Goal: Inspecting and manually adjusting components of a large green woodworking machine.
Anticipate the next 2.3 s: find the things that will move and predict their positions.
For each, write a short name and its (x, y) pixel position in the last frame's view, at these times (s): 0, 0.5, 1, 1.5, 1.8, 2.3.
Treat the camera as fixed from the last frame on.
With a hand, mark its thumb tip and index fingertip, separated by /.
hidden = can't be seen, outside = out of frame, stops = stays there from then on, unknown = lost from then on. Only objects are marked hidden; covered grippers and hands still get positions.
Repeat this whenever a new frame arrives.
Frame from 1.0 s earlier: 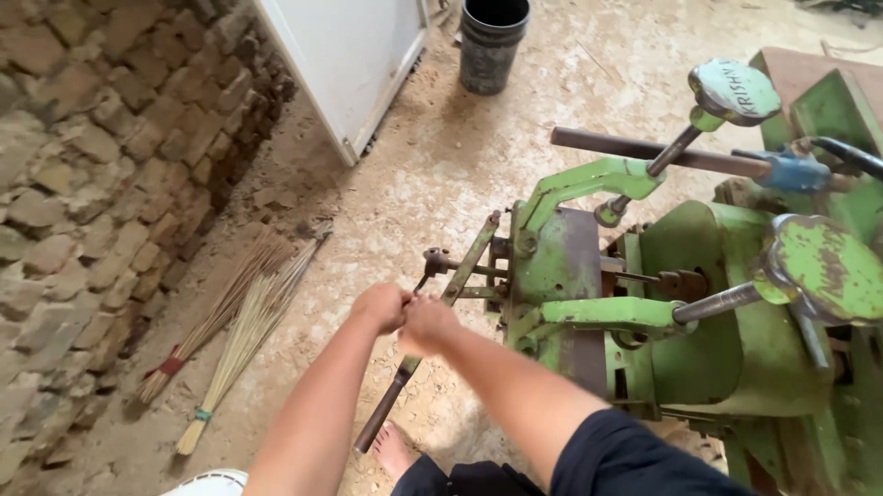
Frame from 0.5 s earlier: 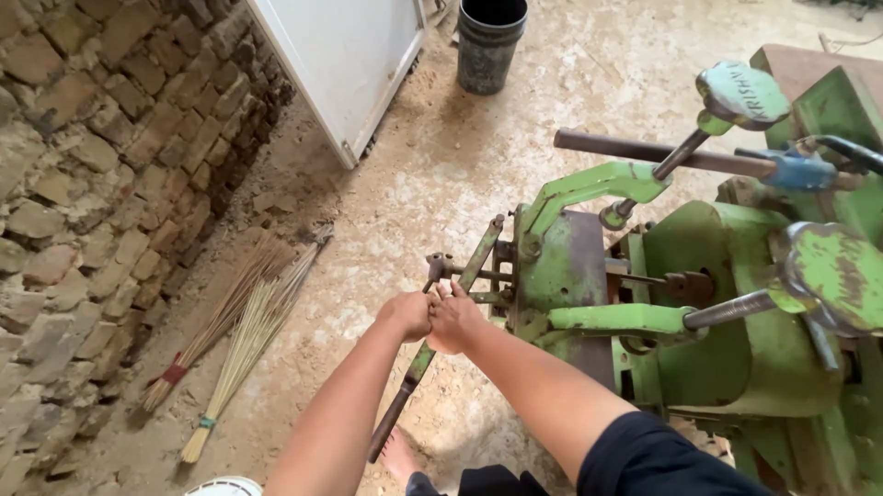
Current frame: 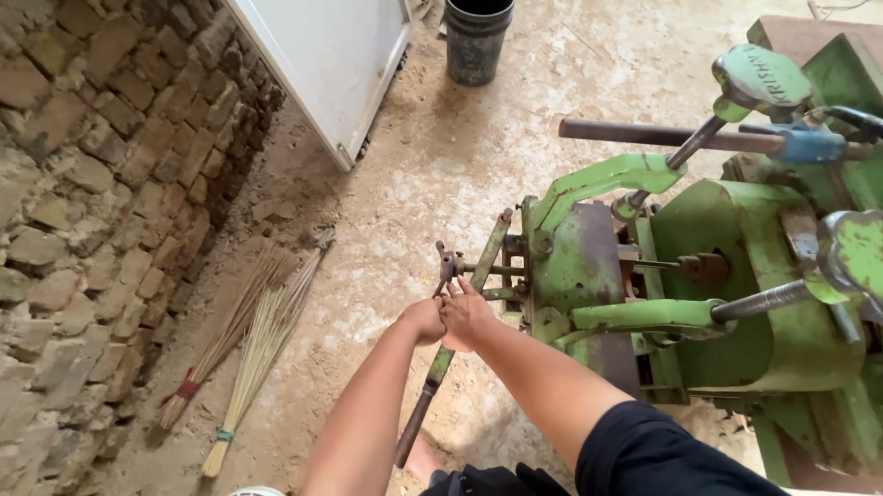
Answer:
small dark metal crank handle: (444, 278) (429, 279) (445, 260) (459, 256) hidden hidden
left hand: (441, 325)/(441, 312) (425, 269)/(429, 268) (444, 259)/(446, 258) (456, 259)/(455, 245) (453, 220)/(454, 214) (518, 289)/(507, 260)
right hand: (447, 331)/(439, 304) (434, 292)/(430, 262) (464, 278)/(455, 245) (467, 265)/(457, 238) (463, 219)/(464, 203) (554, 281)/(508, 254)

